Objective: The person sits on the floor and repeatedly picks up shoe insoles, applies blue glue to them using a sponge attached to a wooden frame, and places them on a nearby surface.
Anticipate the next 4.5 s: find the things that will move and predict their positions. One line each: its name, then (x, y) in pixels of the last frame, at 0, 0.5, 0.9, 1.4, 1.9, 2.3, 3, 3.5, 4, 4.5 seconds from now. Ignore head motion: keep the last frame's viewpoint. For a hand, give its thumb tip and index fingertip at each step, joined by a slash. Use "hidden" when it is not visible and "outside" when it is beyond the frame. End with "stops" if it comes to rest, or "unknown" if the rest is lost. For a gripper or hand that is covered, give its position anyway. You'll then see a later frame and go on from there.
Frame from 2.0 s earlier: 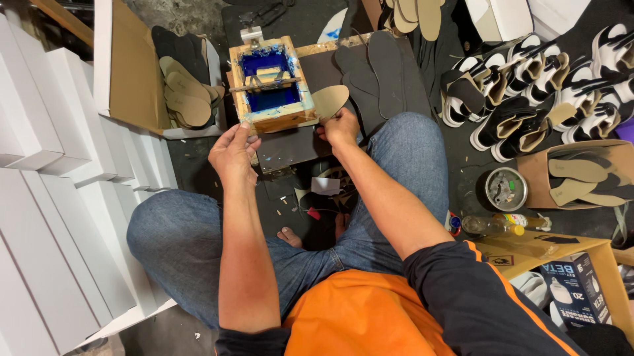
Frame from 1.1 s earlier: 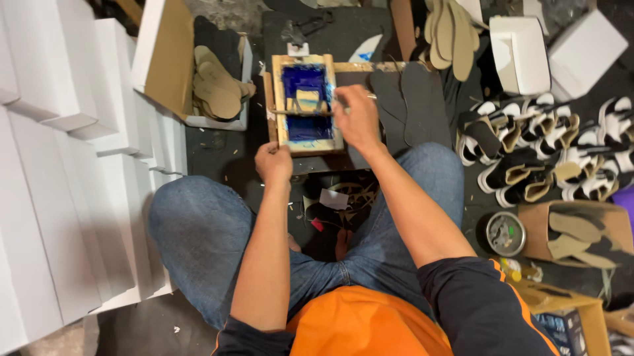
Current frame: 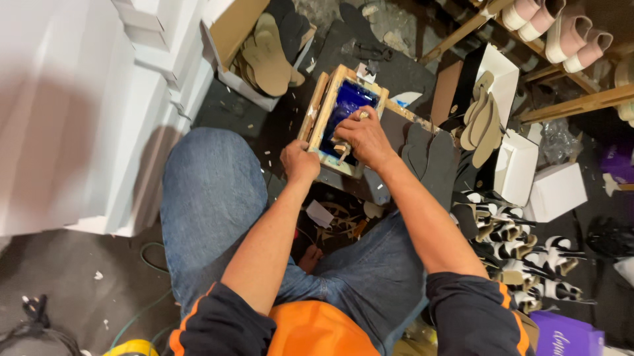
small wooden squeegee with stick: (348, 139) (359, 139) (349, 116) (359, 114) stops
tan insole with black underside: (378, 161) (378, 161) (378, 161) (382, 158) (416, 145) (363, 90) (280, 54) stops
tan insole with black underside: hidden hidden hidden hidden hidden hidden (446, 154) (444, 156) (457, 155) (403, 156)
left hand: (312, 153)/(307, 146) (314, 153)/(309, 146) (313, 149)/(309, 143) (321, 139)/(314, 136) (317, 140)/(311, 136) (313, 141)/(307, 138) (314, 146)/(309, 142) (314, 144)/(307, 139) stops
right hand: (342, 136)/(340, 139) (359, 136)/(356, 141) (356, 125)/(351, 108) (380, 161)/(389, 143) (431, 170)/(430, 162) (385, 124)/(385, 118) (428, 164)/(437, 155) (421, 180)/(438, 162) (451, 173)/(454, 165) (424, 157)/(434, 136)

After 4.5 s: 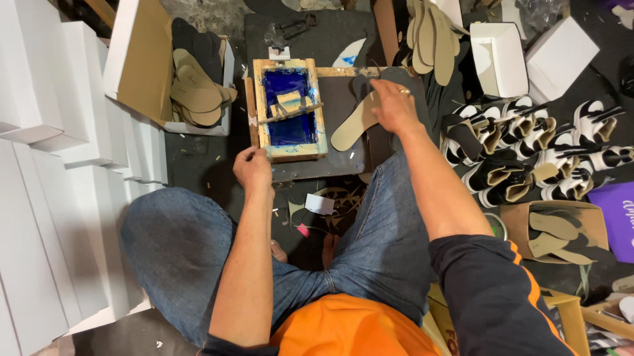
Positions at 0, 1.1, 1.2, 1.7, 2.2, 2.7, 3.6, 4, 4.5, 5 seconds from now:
small wooden squeegee with stick: (290, 107) (290, 107) (290, 107) (290, 107) (290, 107) (290, 116) (288, 131) (302, 129) (296, 103) (294, 104)
tan insole with black underside: (357, 121) (337, 133) (337, 133) (338, 133) (337, 134) (333, 137) (320, 145) (320, 145) (320, 145) (335, 137)
left hand: (262, 152)/(257, 149) (263, 140)/(255, 139) (263, 139)/(255, 139) (263, 140)/(255, 139) (264, 142)/(256, 141) (269, 159)/(262, 156) (273, 159)/(265, 159) (273, 159)/(265, 159) (273, 159)/(264, 159) (270, 150)/(261, 150)
right hand: (377, 111)/(377, 85) (338, 126)/(335, 118) (339, 126)/(337, 118) (342, 127)/(341, 120) (344, 127)/(345, 118) (313, 130)/(301, 107) (287, 130)/(284, 135) (295, 128)/(294, 129) (301, 104)/(297, 98) (346, 133)/(346, 112)

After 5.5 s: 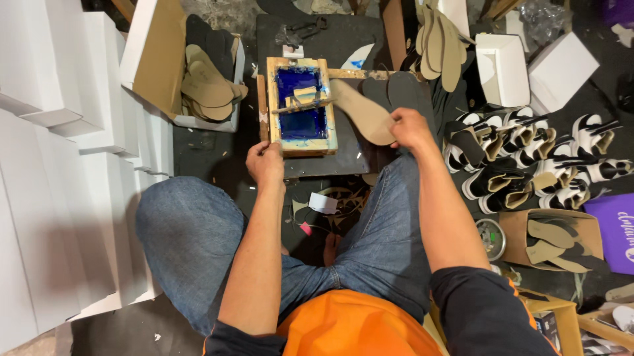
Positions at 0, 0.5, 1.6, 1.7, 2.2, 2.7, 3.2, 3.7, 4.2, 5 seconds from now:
tan insole with black underside: (363, 112) (307, 78) (225, 77) stops
tan insole with black underside: hidden (403, 99) (406, 101) (406, 99) (369, 111) (365, 111) (358, 117) (354, 123) stops
left hand: (277, 144)/(267, 143) (277, 145)/(268, 145) (276, 147)/(266, 145) (276, 147)/(265, 145) (277, 146)/(266, 144) (274, 143)/(265, 142) (278, 127)/(270, 127) (277, 132)/(269, 133) (277, 133)/(270, 133) (276, 141)/(271, 137)
right hand: (390, 127)/(386, 120) (339, 102)/(339, 93) (400, 132)/(408, 110) (404, 128)/(410, 113) (388, 120)/(392, 119) (380, 98)/(391, 72) (379, 121)/(381, 113) (367, 125)/(370, 121) (365, 130)/(367, 127) (368, 121)/(384, 118)

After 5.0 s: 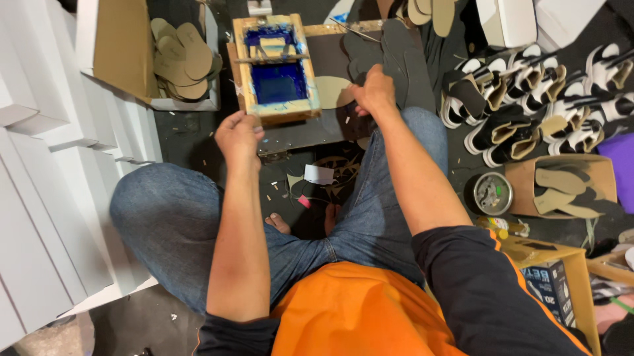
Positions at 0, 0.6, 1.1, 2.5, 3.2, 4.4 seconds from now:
small wooden squeegee with stick: (272, 51) (256, 54) (263, 92) (265, 72) (275, 63) (275, 63)
tan insole with black underside: (330, 92) (330, 92) (330, 92) (330, 92) (337, 81) (191, 68)
left hand: (254, 117)/(249, 113) (265, 129)/(257, 127) (267, 128)/(258, 127) (261, 125)/(251, 126) (258, 119)/(249, 119) (257, 124)/(250, 123)
right hand: (352, 83)/(369, 78) (280, 63)/(274, 53) (278, 85)/(272, 92) (279, 88)/(270, 67) (366, 88)/(364, 78) (375, 92)/(389, 64)

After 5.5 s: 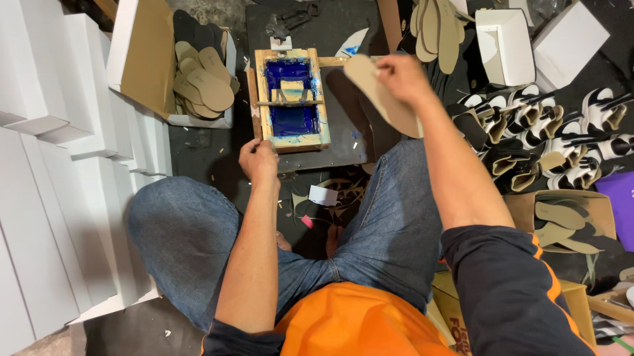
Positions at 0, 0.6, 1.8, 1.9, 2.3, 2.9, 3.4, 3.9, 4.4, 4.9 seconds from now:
small wooden squeegee with stick: (291, 95) (291, 95) (291, 95) (291, 95) (291, 95) (285, 90) (292, 123) (305, 118) (293, 98) (293, 99)
tan insole with black underside: (382, 95) (358, 126) (340, 118) (340, 118) (341, 113) (341, 113) (341, 113) (341, 113) (341, 113) (339, 118)
left hand: (267, 142)/(261, 139) (266, 130)/(261, 131) (265, 128)/(260, 130) (265, 129)/(260, 130) (267, 133)/(261, 134) (272, 153)/(271, 150) (275, 151)/(267, 149) (276, 150)/(267, 149) (274, 150)/(266, 149) (270, 140)/(261, 137)
right hand: (375, 74)/(372, 70) (378, 119)/(367, 109) (345, 107)/(330, 99) (343, 107)/(330, 99) (340, 96)/(337, 84) (299, 93)/(295, 91) (286, 119)/(284, 122) (301, 113)/(304, 123) (297, 108)/(290, 87) (350, 124)/(353, 99)

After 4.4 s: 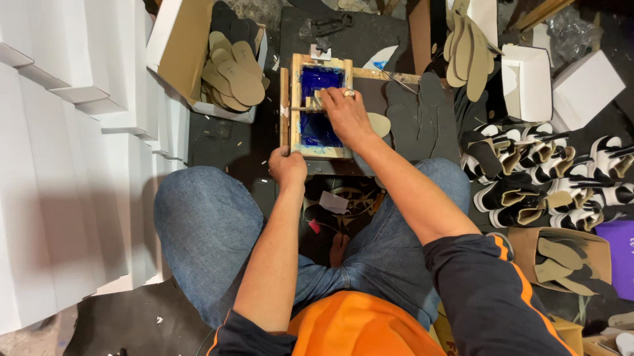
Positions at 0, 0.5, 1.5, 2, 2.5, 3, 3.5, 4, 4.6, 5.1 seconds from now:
tan insole with black underside: (375, 125) (366, 129) (298, 72) (235, 59) (237, 71) stops
tan insole with black underside: hidden hidden (433, 106) (433, 106) (433, 106) (442, 108) (419, 106) (423, 108) (420, 112) (403, 99)
left hand: (296, 150)/(287, 148) (296, 139)/(286, 135) (292, 144)/(284, 140) (293, 144)/(286, 141) (294, 141)/(286, 136) (291, 143)/(282, 139) (290, 142)/(282, 138) (290, 140)/(283, 136) (290, 142)/(281, 137) (290, 138)/(293, 135)
right hand: (325, 112)/(322, 91) (372, 135)/(379, 111) (317, 80)/(318, 73) (271, 72)/(285, 63) (408, 137)/(419, 121) (430, 137)/(452, 122) (431, 137)/(447, 126) (433, 102)/(434, 97) (428, 141)/(435, 131) (423, 127)/(423, 124)

